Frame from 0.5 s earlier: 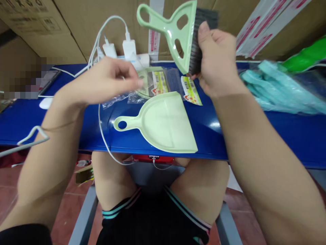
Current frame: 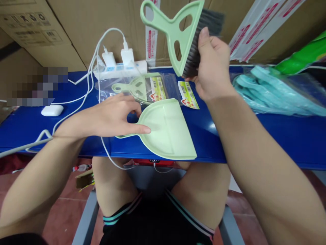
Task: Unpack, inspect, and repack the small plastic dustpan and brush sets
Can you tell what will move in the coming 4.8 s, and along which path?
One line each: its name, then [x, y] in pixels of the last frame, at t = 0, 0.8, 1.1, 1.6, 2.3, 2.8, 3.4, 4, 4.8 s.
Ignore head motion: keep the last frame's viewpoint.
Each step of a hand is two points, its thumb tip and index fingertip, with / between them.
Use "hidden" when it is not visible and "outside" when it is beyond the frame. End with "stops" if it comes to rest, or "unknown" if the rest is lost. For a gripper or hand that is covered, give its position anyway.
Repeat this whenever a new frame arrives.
light green dustpan: [163, 129] [154, 79] [148, 72] [158, 68] [155, 56] [141, 45] [143, 49] [146, 49] [148, 51]
light green brush with gray bristles: [190, 37] [175, 51] [165, 71] [161, 73] [151, 56] [138, 42] [141, 48] [145, 50] [148, 51]
left hand: [153, 129]/[135, 121] [126, 40]/[136, 79] [133, 57]/[140, 80] [149, 86]/[144, 74] [139, 72]/[134, 63] [125, 58]/[119, 50] [128, 61]/[121, 54] [127, 60]/[122, 55] [128, 63]/[119, 55]
right hand: [202, 22]/[193, 47] [184, 34]/[188, 50] [170, 56]/[175, 65] [164, 63]/[167, 68] unknown

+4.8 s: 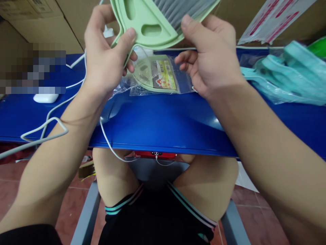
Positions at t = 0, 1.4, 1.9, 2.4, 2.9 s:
light green dustpan: [157, 16] [160, 38] [194, 20] [179, 29] [173, 27]
light green brush with gray bristles: [158, 12] [162, 43] [189, 27] [176, 37] [168, 35]
clear plastic bag: [122, 85] [122, 85] [112, 79] [104, 41] [114, 30]
left hand: [131, 31]/[120, 18] [123, 17]/[129, 35] [132, 67]/[134, 68] [125, 66]/[128, 65] [129, 64]/[132, 56]
right hand: [178, 19]/[183, 28] [176, 23]/[168, 37] [193, 22]/[198, 14] [181, 34]/[186, 23] [174, 36]/[182, 23]

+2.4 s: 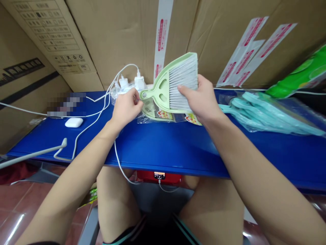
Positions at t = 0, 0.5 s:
clear plastic bag: [125, 88] [132, 83]

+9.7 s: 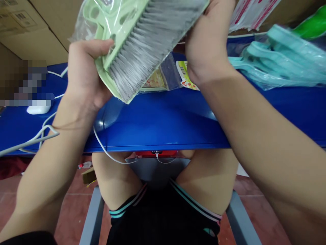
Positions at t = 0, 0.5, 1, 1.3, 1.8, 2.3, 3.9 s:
light green dustpan: [133, 42] [134, 44] [118, 42] [106, 40] [112, 42] [117, 41] [120, 36]
light green brush with gray bristles: [133, 34] [134, 36] [119, 32] [107, 29] [112, 32] [116, 30] [118, 26]
clear plastic bag: [102, 20] [104, 21] [66, 20] [34, 19] [38, 19] [65, 15] [104, 20]
right hand: [175, 16]/[183, 8] [182, 9]/[187, 15] outside/[178, 9] outside/[162, 13] [142, 10]/[157, 33] [143, 14]/[155, 30] unknown

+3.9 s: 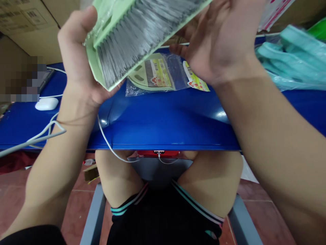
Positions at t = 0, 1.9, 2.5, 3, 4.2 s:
light green dustpan: [130, 34] [130, 33] [134, 45] [132, 47] [122, 37]
light green brush with gray bristles: [128, 24] [128, 37] [133, 48] [133, 50] [120, 39]
clear plastic bag: [115, 17] [107, 1] [117, 19] [116, 29] [116, 6]
left hand: [85, 9]/outside [97, 25]/[118, 26] [100, 33]/[123, 32] unknown

